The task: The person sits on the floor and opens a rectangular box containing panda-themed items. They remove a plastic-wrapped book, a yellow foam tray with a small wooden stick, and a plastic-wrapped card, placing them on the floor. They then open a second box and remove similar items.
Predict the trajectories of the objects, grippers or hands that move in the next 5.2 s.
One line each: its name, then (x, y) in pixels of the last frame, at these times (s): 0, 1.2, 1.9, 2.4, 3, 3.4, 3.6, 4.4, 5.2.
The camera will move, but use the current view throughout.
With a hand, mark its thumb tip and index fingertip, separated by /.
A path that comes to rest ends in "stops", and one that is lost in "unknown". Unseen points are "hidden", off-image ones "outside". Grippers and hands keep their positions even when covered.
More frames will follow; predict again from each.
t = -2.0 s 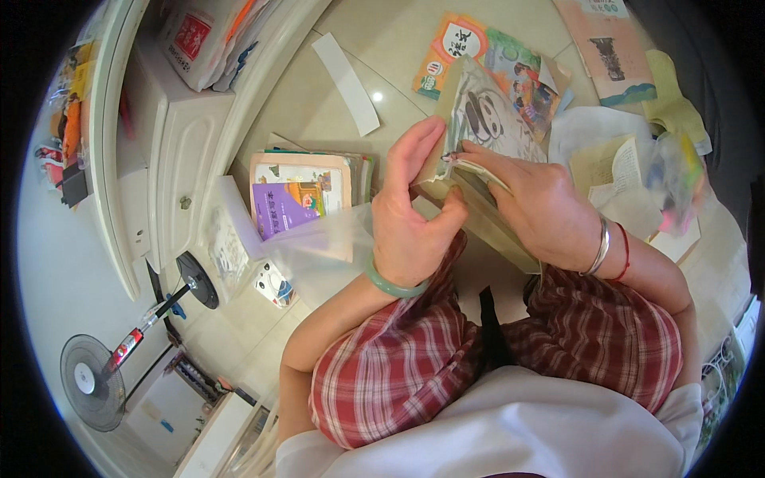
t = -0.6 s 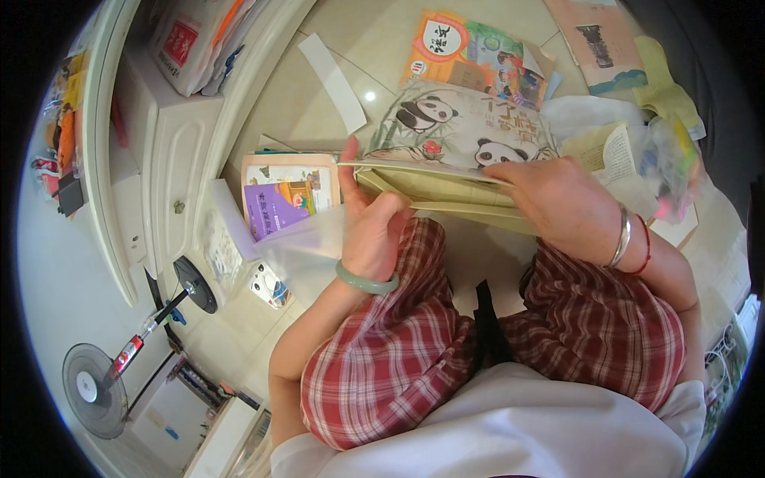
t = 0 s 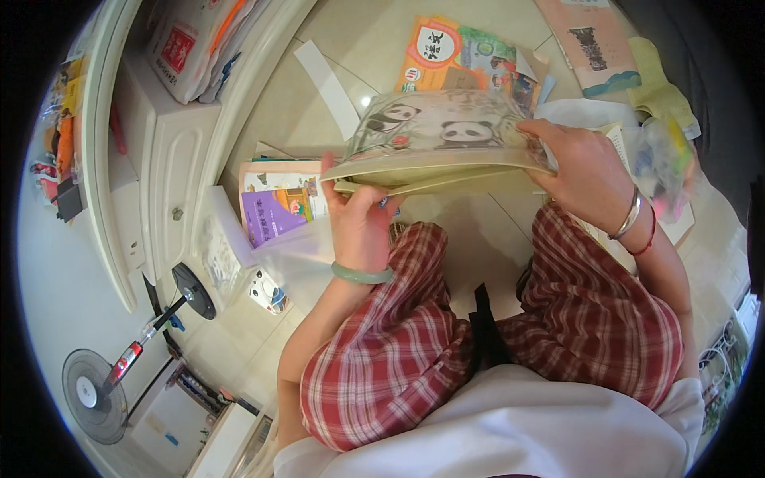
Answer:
panda-printed cardboard box: (436, 143) (486, 141) (496, 165) (501, 169) (503, 171) (494, 154) (487, 152) (455, 180) (462, 249)
yellow moulded tray: (424, 177) hidden hidden (514, 162) (488, 127) hidden hidden hidden hidden
left hand: (384, 192)/(334, 152) (474, 138)/(422, 66) (448, 130)/(425, 71) (456, 137)/(422, 84) (473, 136)/(431, 81) (414, 113)/(406, 84) (425, 132)/(410, 106) (395, 195)/(380, 150) (427, 272)/(458, 197)
right hand: (533, 162)/(526, 144) (490, 134)/(498, 63) (497, 118)/(479, 65) (507, 112)/(485, 92) (500, 147)/(511, 126) (523, 143)/(524, 127) (531, 134)/(534, 119) (529, 214)/(506, 191) (472, 260)/(448, 232)

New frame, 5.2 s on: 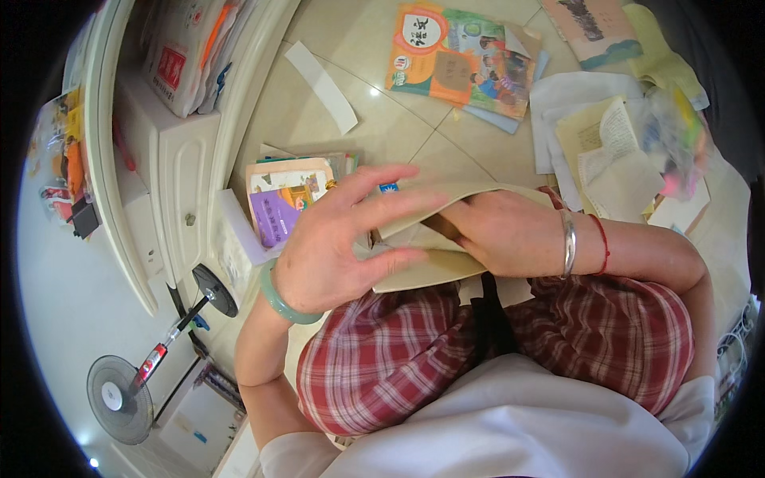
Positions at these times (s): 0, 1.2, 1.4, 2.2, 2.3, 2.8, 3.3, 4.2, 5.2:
panda-printed cardboard box: (448, 237) (447, 239) (425, 206) (428, 197) (428, 198) (414, 144) (369, 94) (389, 134) (370, 165)
yellow moulded tray: hidden (399, 245) (393, 221) (394, 205) (394, 206) (396, 144) (344, 102) (364, 141) (374, 158)
left hand: (410, 262)/(434, 185) (394, 197)/(390, 188) (366, 195)/(363, 182) (349, 190)/(346, 179) (340, 188)/(343, 174) (388, 208)/(365, 187) (422, 124)/(442, 74) (444, 167)/(461, 152) (405, 198)/(434, 175)
right hand: (464, 247)/(438, 220) (455, 274)/(421, 249) (478, 249)/(442, 218) (489, 221)/(454, 197) (486, 220)/(453, 195) (473, 141)/(453, 107) (487, 96)/(471, 79) (488, 98)/(475, 77) (485, 135)/(462, 103)

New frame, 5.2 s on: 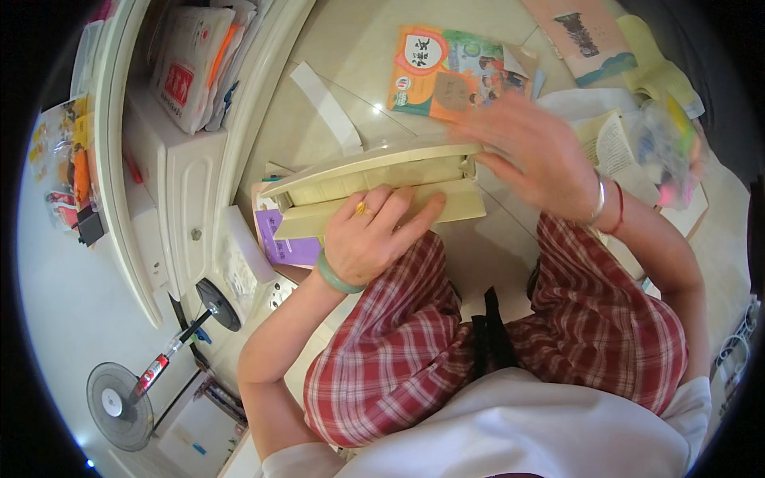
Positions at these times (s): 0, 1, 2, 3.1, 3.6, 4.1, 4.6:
panda-printed cardboard box: (373, 189) (419, 97) (360, 113) (267, 141) (359, 83) (364, 89) (333, 75)
yellow moulded tray: (377, 182) hidden (490, 86) (516, 62) (500, 77) (514, 46) (457, 66)
plastic-wrapped panda notebook: hidden hidden (493, 109) (518, 82) (501, 93) (517, 64) hidden
plastic-wrapped panda bookmark card: hidden hidden (468, 38) (519, 19) (497, 37) (504, 2) hidden
left hand: (407, 221)/(434, 199) (298, 125)/(308, 118) (289, 133)/(311, 137) (283, 139)/(319, 134) (323, 126)/(357, 121) (328, 125)/(326, 121) (351, 115)/(357, 102)
right hand: (483, 160)/(461, 130) (527, 110)/(502, 96) (539, 119)/(520, 104) (581, 102)/(563, 90) (548, 105)/(538, 95) (570, 82)/(564, 63) (508, 128)/(498, 92)

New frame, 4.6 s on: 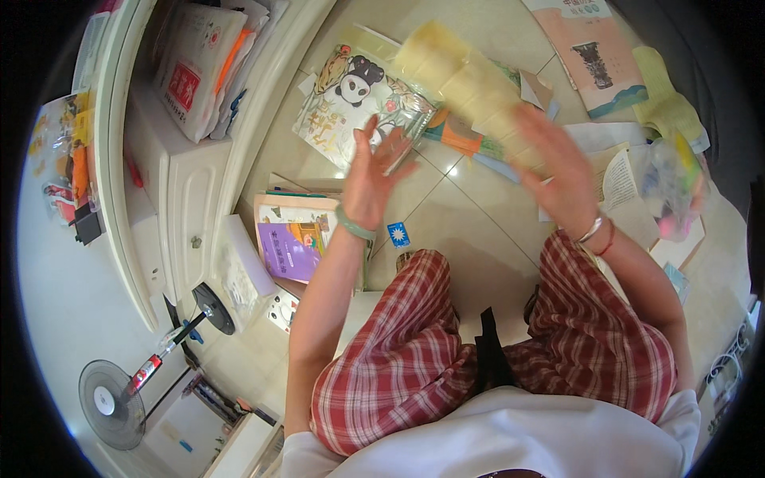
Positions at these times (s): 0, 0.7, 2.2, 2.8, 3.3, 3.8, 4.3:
yellow moulded tray: (476, 96) (449, 128) (471, 129) (475, 151) (492, 215) (491, 221) (483, 210)
plastic-wrapped panda notebook: hidden hidden (485, 157) (481, 183) (471, 246) (465, 247) (460, 232)
plastic-wrapped panda bookmark card: hidden hidden (447, 85) (475, 101) (532, 211) (523, 214) (520, 201)
left hand: (364, 137)/(368, 121) (411, 170)/(404, 150) (442, 165)/(437, 147) (438, 172)/(438, 157) (465, 208)/(464, 187) (452, 201)/(455, 182) (431, 185)/(432, 154)
right hand: (521, 163)/(516, 127) (496, 167)/(505, 119) (575, 106)/(541, 106) (545, 117)/(535, 102) (511, 173)/(497, 163) (521, 160)/(498, 169) (532, 148)/(511, 150)

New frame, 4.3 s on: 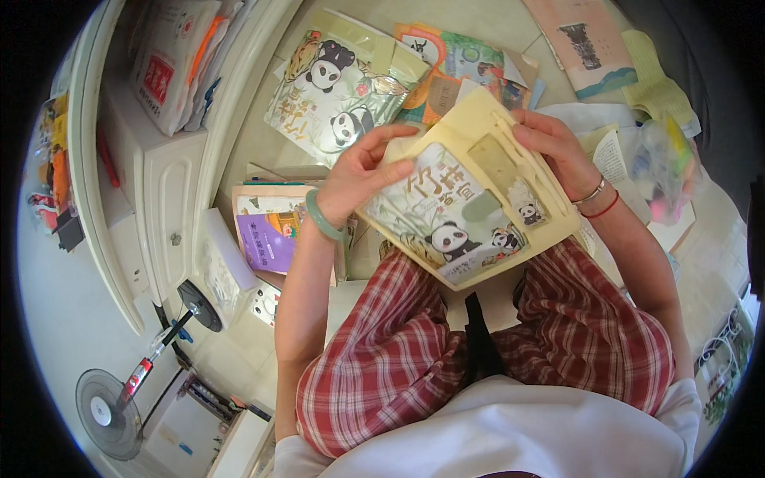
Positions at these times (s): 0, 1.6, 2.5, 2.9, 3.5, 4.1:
yellow moulded tray: (469, 191) (461, 145) (456, 170) (458, 172) (476, 214) (479, 195)
plastic-wrapped panda notebook: (445, 215) (444, 155) (450, 177) (449, 176) (465, 218) (468, 208)
plastic-wrapped panda bookmark card: (508, 182) (524, 147) (521, 161) (516, 155) (521, 233) hidden
left hand: (413, 166)/(414, 135) (390, 154)/(382, 137) (390, 159)/(389, 141) (379, 153)/(392, 137) (424, 167)/(435, 154) (463, 162)/(458, 143)
right hand: (519, 126)/(497, 129) (525, 130)/(514, 114) (516, 125)/(502, 122) (509, 125)/(502, 106) (471, 183)/(437, 137) (482, 188)/(466, 150)

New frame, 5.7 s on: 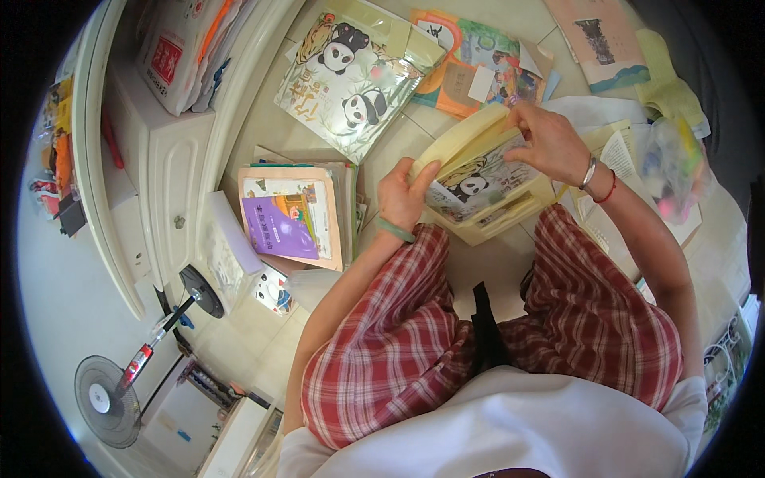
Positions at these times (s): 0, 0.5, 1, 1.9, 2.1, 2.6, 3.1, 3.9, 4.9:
yellow moulded tray: (488, 173) (491, 183) (484, 181) (536, 171) (506, 178) (525, 132) (529, 133) (491, 117) (485, 117)
plastic-wrapped panda notebook: (480, 182) (479, 192) (460, 184) (441, 167) (414, 138) (407, 160) (417, 170) (459, 178) (473, 186)
plastic-wrapped panda bookmark card: (504, 213) (503, 219) (505, 202) (573, 190) (532, 192) (537, 158) (566, 94) (540, 122) (509, 125)
left hand: (435, 165)/(419, 178) (463, 169)/(450, 144) (451, 166)/(436, 149) (406, 177)/(394, 179) (345, 146)/(353, 142) (352, 133)/(364, 131) (357, 137)/(377, 132) (403, 135)/(430, 142) (427, 155)/(448, 160)
right hand: (508, 155)/(519, 127) (494, 165)/(503, 142) (513, 130)/(504, 108) (533, 116)/(532, 118) (522, 105)/(522, 107) (556, 137)/(556, 125) (580, 112)/(573, 103) (552, 139)/(551, 138) (552, 149)/(550, 143)

